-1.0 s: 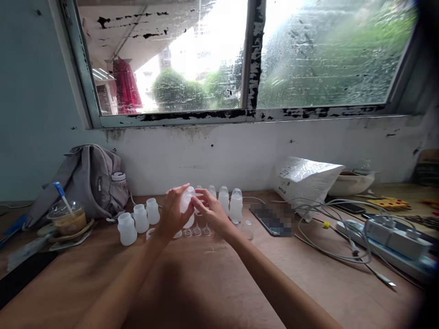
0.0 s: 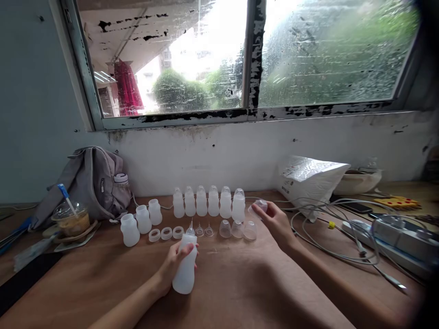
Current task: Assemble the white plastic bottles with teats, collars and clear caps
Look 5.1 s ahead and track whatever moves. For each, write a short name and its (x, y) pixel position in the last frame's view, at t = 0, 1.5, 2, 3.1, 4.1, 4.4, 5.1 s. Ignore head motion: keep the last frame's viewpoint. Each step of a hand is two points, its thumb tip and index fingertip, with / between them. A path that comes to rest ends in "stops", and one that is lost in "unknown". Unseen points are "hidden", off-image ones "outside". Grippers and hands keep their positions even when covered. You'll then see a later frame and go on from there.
white plastic bottle: (185, 269) (211, 292) (208, 287) (207, 272) (201, 279) stops
clear bottle cap: (260, 207) (258, 247) stops
white screw collar: (189, 239) (226, 285) (225, 287) (224, 268) (222, 273) (220, 273) (220, 278)
clear silicone teat: (191, 228) (233, 285) (233, 288) (232, 268) (229, 271) (228, 270) (229, 277)
left hand: (194, 245)/(198, 247) (215, 311)/(220, 289) (213, 311)/(219, 289) (213, 287)/(211, 256) (207, 273)/(211, 271) (204, 271)/(207, 277) (207, 281)/(209, 271)
right hand: (255, 205)/(256, 206) (218, 297)/(225, 287) (220, 308)/(217, 285) (230, 253)/(235, 272) (231, 264)/(240, 280) (232, 268)/(234, 275) (228, 265)/(238, 286)

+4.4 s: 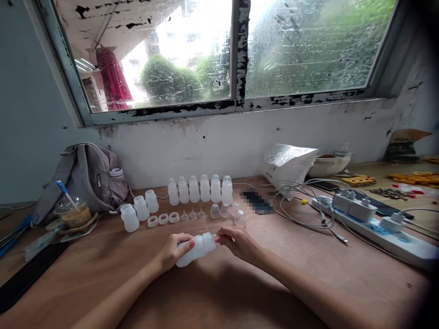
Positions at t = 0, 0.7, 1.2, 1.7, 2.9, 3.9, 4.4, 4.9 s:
white plastic bottle: (190, 251) (192, 250) (186, 251) (186, 249) (184, 230) (164, 196) (164, 196) (161, 198)
white screw collar: (208, 242) (208, 246) (205, 245) (204, 242) (219, 245) (218, 246) (218, 244) (207, 252)
clear silicone teat: (215, 239) (215, 244) (212, 243) (211, 241) (220, 239) (220, 240) (220, 239) (211, 250)
left hand: (195, 241)/(198, 247) (197, 248)/(200, 242) (191, 243)/(194, 245) (191, 242)/(193, 242) (187, 234)/(184, 213) (165, 191)/(163, 188) (169, 199)/(167, 188) (205, 267)/(205, 246)
right hand: (217, 237)/(219, 242) (215, 236)/(223, 251) (214, 244)/(217, 246) (217, 234)/(223, 241) (218, 235)/(219, 235) (217, 243)/(217, 238) (218, 241)/(218, 238) (211, 248)/(210, 249)

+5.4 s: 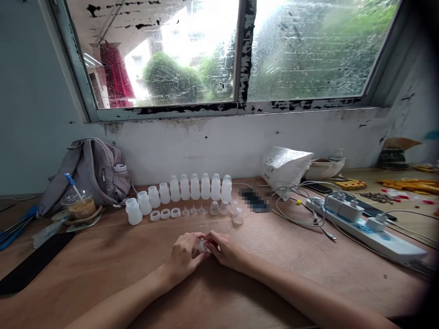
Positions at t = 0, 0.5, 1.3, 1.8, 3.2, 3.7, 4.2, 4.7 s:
white screw collar: (200, 246) (190, 242) (156, 222) (155, 224) hidden (157, 224) stops
clear silicone teat: (205, 245) (203, 237) (185, 218) (184, 219) (188, 218) stops
white plastic bottle: (175, 191) (175, 191) (175, 191) (175, 191) (176, 193) (189, 208) (210, 230) (213, 238)
clear bottle cap: (174, 179) (174, 179) (174, 179) (174, 179) hidden (190, 197) (220, 216) (223, 214)
white screw collar: (174, 184) (174, 184) (174, 184) (174, 184) hidden (190, 201) (216, 220) (219, 220)
left hand: (207, 255)/(206, 238) (192, 245)/(194, 235) (159, 223)/(158, 216) (157, 224)/(154, 217) (181, 192)/(182, 185) (191, 203)/(187, 193) (219, 238)/(213, 218) (222, 235)/(220, 226)
right hand: (208, 243)/(206, 244) (210, 241)/(204, 233) (190, 221)/(187, 214) (191, 220)/(188, 214) (218, 226)/(212, 225) (217, 225)/(212, 225) (219, 220)/(216, 205) (224, 211)/(220, 209)

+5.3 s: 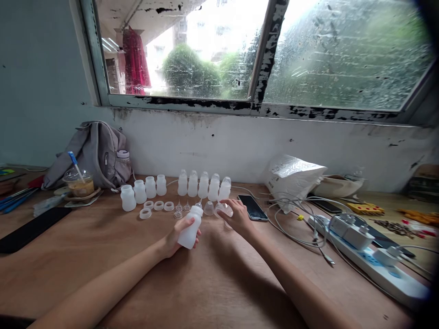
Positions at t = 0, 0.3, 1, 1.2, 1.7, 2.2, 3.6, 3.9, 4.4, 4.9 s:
white plastic bottle: (189, 230) (190, 231) (198, 233) (200, 236) (204, 242) (195, 253) (181, 245) (178, 240) stops
white screw collar: (196, 211) (197, 212) (206, 224) (209, 226) (214, 232) (212, 233) (200, 233) (198, 228) stops
clear silicone teat: (199, 204) (200, 205) (211, 221) (213, 222) (219, 227) (218, 226) (207, 230) (205, 225) stops
left hand: (194, 217)/(198, 222) (196, 219)/(198, 223) (205, 241)/(202, 222) (207, 245)/(205, 223) (216, 252)/(215, 235) (204, 238)/(216, 247) (188, 235)/(200, 247) (186, 230)/(198, 241) (186, 232)/(196, 243) (183, 228)/(195, 242)
right hand: (219, 210)/(220, 203) (220, 217)/(221, 211) (207, 218)/(209, 222) (205, 220)/(209, 226) (209, 222)/(216, 232) (210, 224)/(213, 231) (202, 240)/(199, 226) (207, 223)/(207, 224) (208, 222)/(213, 229) (209, 224)/(209, 222)

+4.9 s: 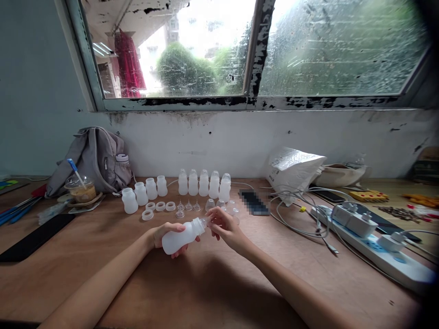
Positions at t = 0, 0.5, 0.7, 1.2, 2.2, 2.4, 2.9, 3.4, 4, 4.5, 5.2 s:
white plastic bottle: (178, 238) (179, 237) (184, 227) (188, 220) (189, 220) (183, 202) (171, 183) stops
white screw collar: (198, 226) (200, 224) (206, 214) (206, 218) (205, 222) (204, 226) (201, 236) (201, 236) (200, 236) (186, 228) (174, 227)
clear silicone teat: (205, 222) (207, 220) (212, 213) (212, 214) (210, 219) (209, 222) (204, 232) (204, 231) (202, 233) (191, 229) (179, 225)
left hand: (184, 227)/(197, 240) (184, 227)/(198, 236) (185, 223)/(197, 219) (194, 228)/(194, 210) (192, 224)/(190, 211) (184, 207)/(181, 197) (173, 180)/(171, 175) (173, 184)/(173, 178) (173, 184)/(175, 177) (177, 229)/(183, 219) (177, 234)/(181, 220)
right hand: (209, 221)/(209, 220) (212, 215)/(213, 219) (217, 210)/(218, 214) (216, 211)/(217, 214) (213, 214)/(215, 218) (211, 217)/(214, 221) (205, 228)/(204, 229) (201, 234)/(202, 230) (200, 234)/(200, 231) (193, 232)/(190, 228) (185, 229)/(180, 224)

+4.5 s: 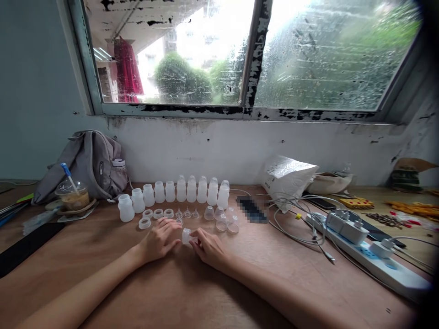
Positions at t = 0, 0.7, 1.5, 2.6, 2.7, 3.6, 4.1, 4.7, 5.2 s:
white screw collar: (186, 237) (175, 236) (163, 228) (157, 222) (157, 222) (154, 222) stops
clear silicone teat: (191, 239) (177, 235) (185, 225) stops
capped white baby bottle: (181, 188) (181, 188) (181, 188) (181, 188) (181, 188) (181, 188) (181, 221) (182, 247) (188, 252)
left hand: (177, 238)/(183, 228) (177, 243)/(181, 228) (165, 230)/(165, 225) (157, 225)/(157, 222) (157, 225)/(157, 221) (186, 187)/(183, 178) (184, 225)/(184, 203) (191, 262)/(190, 241) (195, 268)/(195, 242)
right hand: (193, 242)/(190, 237) (185, 238)/(179, 233) (188, 229)/(187, 222) (192, 226)/(190, 224) (192, 226)/(190, 224) (206, 235)/(201, 232) (205, 229)/(200, 225) (192, 247)/(195, 240) (196, 246)/(196, 245)

